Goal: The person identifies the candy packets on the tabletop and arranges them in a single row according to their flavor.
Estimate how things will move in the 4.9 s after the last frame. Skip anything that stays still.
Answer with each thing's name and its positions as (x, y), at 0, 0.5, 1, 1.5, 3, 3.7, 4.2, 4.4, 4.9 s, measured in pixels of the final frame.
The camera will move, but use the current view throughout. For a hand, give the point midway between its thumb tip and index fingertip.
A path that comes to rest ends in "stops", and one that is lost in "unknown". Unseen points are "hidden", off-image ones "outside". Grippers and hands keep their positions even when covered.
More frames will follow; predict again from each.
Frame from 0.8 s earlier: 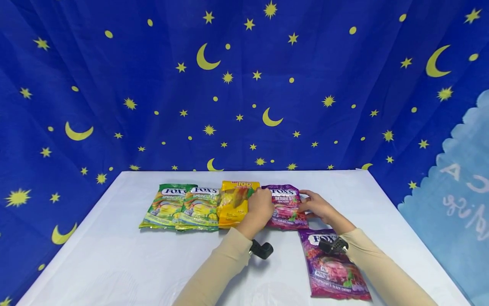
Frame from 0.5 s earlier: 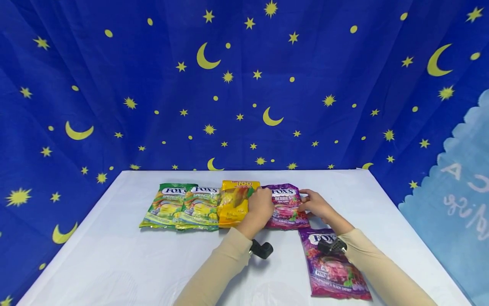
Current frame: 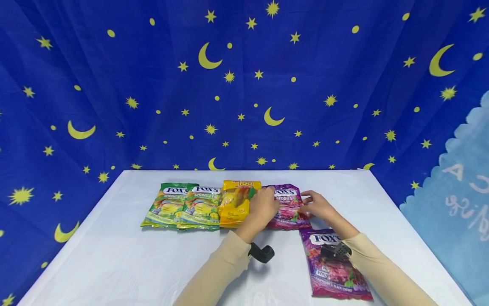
purple Fox's Berries candy packet: (335, 264) (335, 264) (335, 264) (334, 263) (324, 265) (303, 251) (296, 243) (295, 241) (302, 237)
left hand: (275, 198) (291, 215) (301, 242) (305, 248) (301, 251) (285, 235) (278, 229) (277, 226) (282, 221)
right hand: (298, 203) (313, 211) (334, 224) (347, 247) (338, 256) (315, 241) (308, 235) (308, 232) (313, 229)

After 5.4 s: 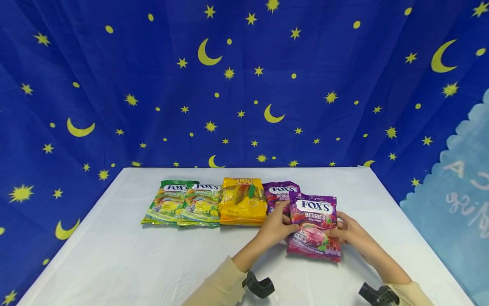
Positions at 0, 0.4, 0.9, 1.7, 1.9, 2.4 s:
purple Fox's Berries candy packet: (314, 226) (320, 218) (324, 209) stops
left hand: (293, 213) (297, 206) (304, 204) (303, 203) (304, 205) (305, 199)
right hand: (325, 222) (332, 214) (336, 206) (334, 201) (335, 201) (334, 195)

